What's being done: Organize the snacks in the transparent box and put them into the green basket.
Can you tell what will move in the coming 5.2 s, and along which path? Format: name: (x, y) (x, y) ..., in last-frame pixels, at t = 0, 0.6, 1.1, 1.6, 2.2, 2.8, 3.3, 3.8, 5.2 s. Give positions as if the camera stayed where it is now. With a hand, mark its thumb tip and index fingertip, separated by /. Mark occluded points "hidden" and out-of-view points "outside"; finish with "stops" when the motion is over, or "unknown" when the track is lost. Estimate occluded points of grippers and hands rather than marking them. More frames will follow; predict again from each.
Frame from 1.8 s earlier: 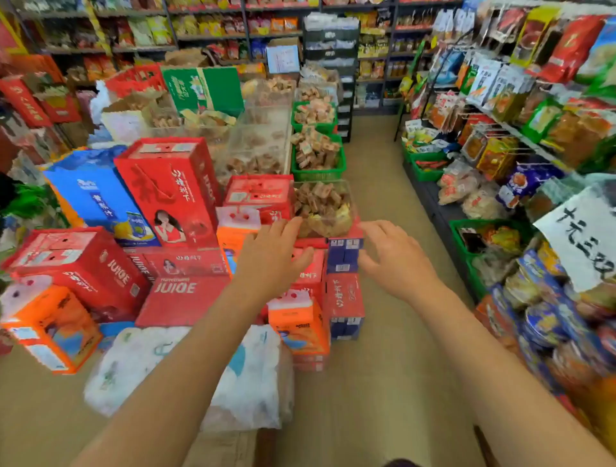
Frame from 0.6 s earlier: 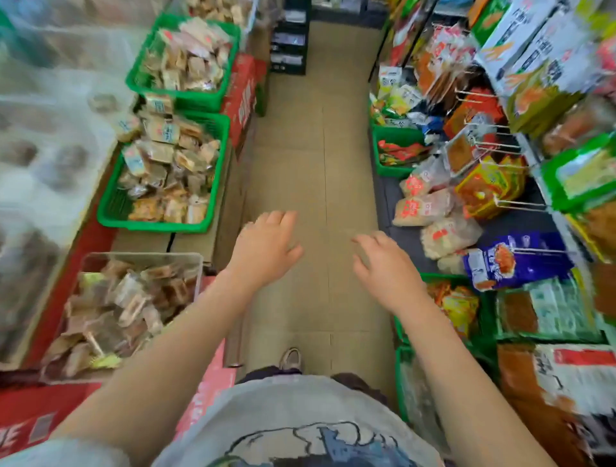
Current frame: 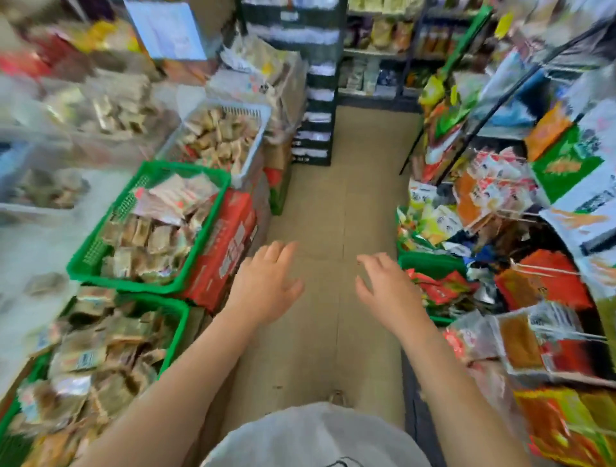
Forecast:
wrapped brown snack cake: hidden hidden (137, 87) (140, 99) (114, 84) (70, 149) (73, 143) stops
wrapped brown snack cake: hidden hidden hidden hidden hidden hidden (133, 123) (111, 132) (92, 131)
left hand: (304, 277)/(292, 245) (211, 124)/(197, 114) (157, 121)/(122, 108) (156, 119)/(126, 110) (126, 105)/(101, 97) (92, 174)/(80, 168) (118, 158)/(114, 172) (119, 137)/(89, 124) (88, 118)/(80, 127)
right hand: (359, 277)/(360, 258) (248, 109)/(245, 106) (168, 88)/(158, 87) (150, 107)/(143, 103) (141, 86)/(122, 77) (141, 153)/(114, 146) (134, 122)/(119, 107) (97, 117)/(88, 119) (95, 114)/(74, 110)

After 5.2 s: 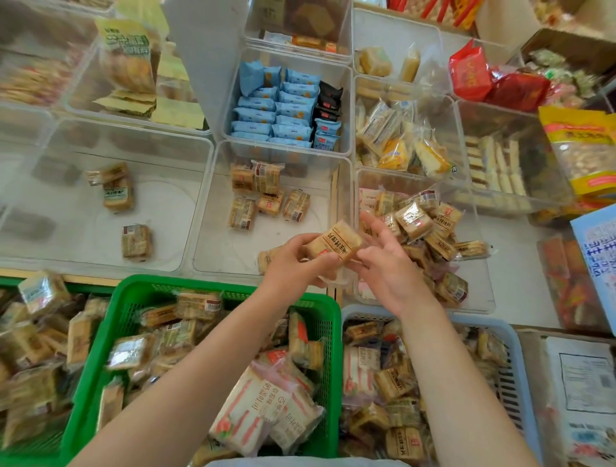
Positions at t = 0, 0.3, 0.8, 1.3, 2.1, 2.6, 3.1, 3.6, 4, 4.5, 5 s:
wrapped brown snack cake: (335, 243) (293, 233) (269, 228) stops
wrapped brown snack cake: hidden (387, 229) (371, 217) (369, 204) (297, 233) stops
wrapped brown snack cake: hidden hidden hidden hidden hidden (386, 224) (341, 176) (284, 227) (291, 228) stops
wrapped brown snack cake: hidden hidden hidden hidden hidden hidden hidden (402, 219) (400, 221) (367, 192) (308, 243)
left hand: (335, 255)/(325, 236) (293, 238)/(278, 226) (289, 263)/(279, 252) (288, 276)/(280, 261) (293, 280)/(282, 264) (310, 291)/(300, 258) (310, 293)/(297, 262) (311, 293)/(300, 259) (333, 300)/(322, 261) stops
right hand: (356, 251)/(358, 215) (352, 267)/(367, 231) (366, 229)/(373, 200) (364, 200)/(372, 189) (320, 221)/(323, 204) (374, 246)/(369, 217) (347, 171)/(347, 163) (299, 226)/(286, 219) (394, 243)/(401, 217) (366, 200)/(374, 188) (329, 227)/(324, 218)

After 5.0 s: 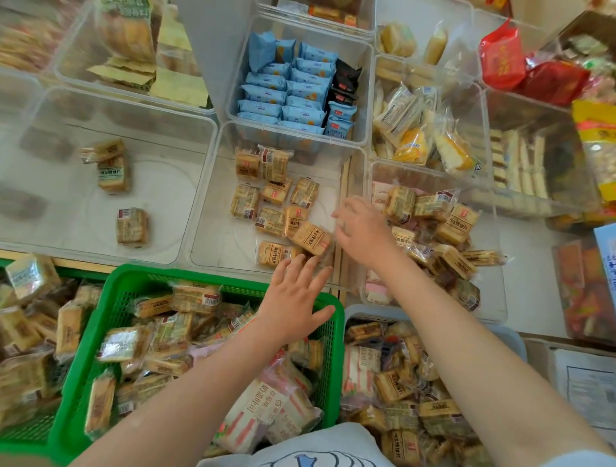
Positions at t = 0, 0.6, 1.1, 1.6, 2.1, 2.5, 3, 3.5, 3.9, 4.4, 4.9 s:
wrapped brown snack cake: hidden (451, 252) (373, 246) (270, 224) (245, 248) stops
wrapped brown snack cake: (402, 236) (402, 236) (402, 236) (402, 236) (402, 236) (402, 238) (384, 238) (381, 244) (377, 248) (258, 233) (262, 248)
wrapped brown snack cake: hidden hidden hidden hidden hidden hidden hidden hidden hidden (432, 293) (428, 275)
left hand: (335, 302)/(328, 261) (337, 307)/(326, 264) (344, 257)/(340, 242) (273, 235)/(268, 200) (308, 265)/(306, 239) (317, 311)/(322, 267) (315, 310)/(323, 266) (315, 311)/(325, 265) (333, 288)/(321, 240) (258, 248)/(256, 214) (339, 313)/(335, 274)
right hand: (337, 224)/(332, 213) (425, 267)/(436, 258) (380, 244)/(375, 242) (328, 255)/(334, 228) (356, 264)/(356, 241) (382, 255)/(384, 235) (381, 235)/(399, 233) (377, 244)/(400, 235) (396, 243)/(401, 237) (344, 267)/(342, 259) (401, 274)/(413, 259)

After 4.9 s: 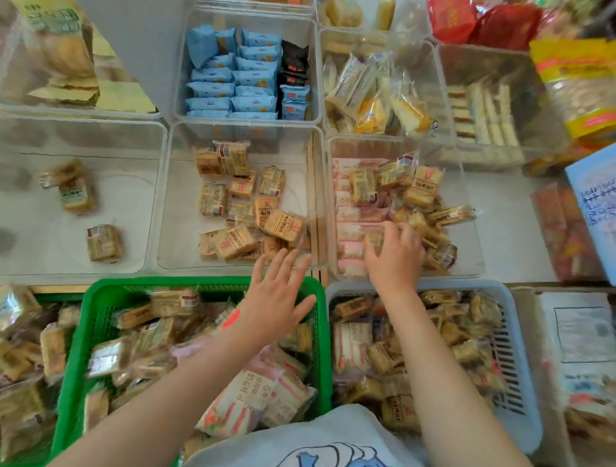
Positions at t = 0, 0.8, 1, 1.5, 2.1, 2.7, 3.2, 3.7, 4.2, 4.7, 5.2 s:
wrapped brown snack cake: (397, 241) (359, 241) (314, 267) (260, 244) stops
wrapped brown snack cake: (373, 241) (373, 241) (373, 241) (373, 241) (356, 237) (269, 242) (225, 233) (196, 227) stops
wrapped brown snack cake: hidden hidden (438, 234) (438, 234) (438, 234) (438, 234) (438, 234) (436, 230) (433, 220) (311, 240) (254, 221)
left hand: (313, 292)/(306, 255) (327, 281)/(305, 229) (315, 286)/(310, 230) (274, 251)/(268, 233) (289, 275)/(282, 248) (281, 261)/(270, 220) (249, 254)/(237, 227) (361, 270)/(346, 227) (362, 270)/(347, 226) (315, 256)/(308, 227) (264, 239)/(258, 217)
right hand: (372, 244)/(382, 228) (371, 235)/(382, 219) (317, 236)/(317, 229) (323, 249)/(325, 223) (342, 246)/(362, 217) (294, 228)/(278, 229) (308, 249)/(310, 242) (430, 239)/(448, 219) (429, 220)/(434, 223) (347, 212)/(326, 232) (313, 246)/(328, 210)

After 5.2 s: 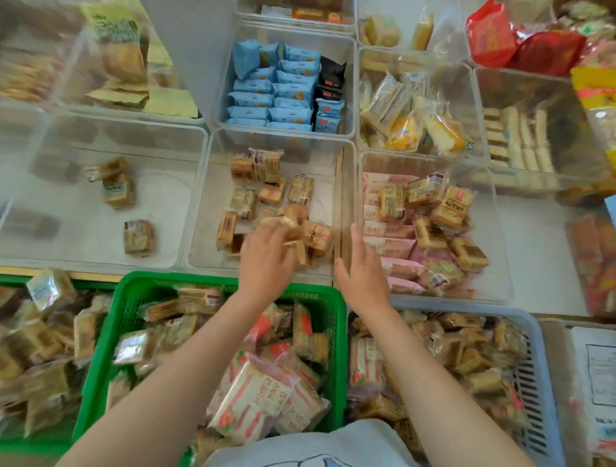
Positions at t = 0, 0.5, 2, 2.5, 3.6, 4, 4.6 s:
wrapped brown snack cake: (441, 276) (440, 273) (270, 208) (270, 208) hidden hidden hidden
wrapped brown snack cake: (430, 234) (430, 234) (430, 234) (424, 232) (283, 205) stops
wrapped brown snack cake: (452, 207) (452, 207) (452, 207) (452, 207) (452, 207) (440, 201) (427, 198)
left hand: (290, 246)/(286, 224) (357, 304)/(356, 261) (366, 272)/(357, 235) (375, 278)/(366, 238) (305, 242)/(284, 211) (379, 267)/(365, 226) (379, 270)/(366, 227)
right hand: (338, 256)/(356, 222) (418, 284)/(447, 262) (395, 243)/(410, 221) (415, 239)/(436, 236) (329, 255)/(329, 226) (438, 216)/(444, 192) (443, 200)/(444, 195)

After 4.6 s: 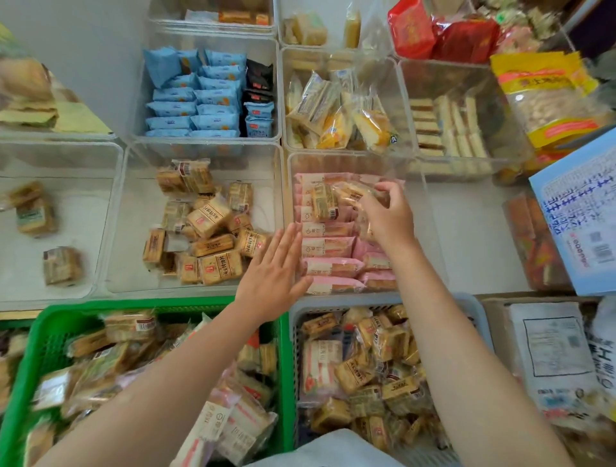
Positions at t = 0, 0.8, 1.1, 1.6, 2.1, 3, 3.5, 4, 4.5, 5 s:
wrapped brown snack cake: (358, 195) (193, 208) (183, 215) (183, 215) (183, 215) hidden hidden hidden hidden hidden
wrapped brown snack cake: hidden (361, 229) (361, 229) (378, 222) (359, 229) (203, 211) (214, 220) stops
wrapped brown snack cake: (324, 202) (324, 202) (324, 202) (324, 202) (324, 202) (324, 202) (324, 202) (330, 201) (276, 235) (148, 244)
left hand: (313, 273)/(297, 231) (186, 232)/(160, 194) (214, 254)/(184, 221) (307, 277)/(292, 237) (308, 278)/(292, 236) (221, 231)/(210, 200) (304, 265)/(290, 224) (305, 264)/(292, 224) (269, 258)/(260, 209) (189, 255)/(170, 231)
right hand: (365, 196)/(370, 191) (267, 243)/(279, 222) (278, 266)/(286, 227) (364, 231)/(396, 207) (351, 243)/(366, 229) (272, 260)/(266, 246) (331, 229)/(324, 201) (332, 207)/(327, 195) (296, 204)/(263, 221) (271, 249)/(275, 225)

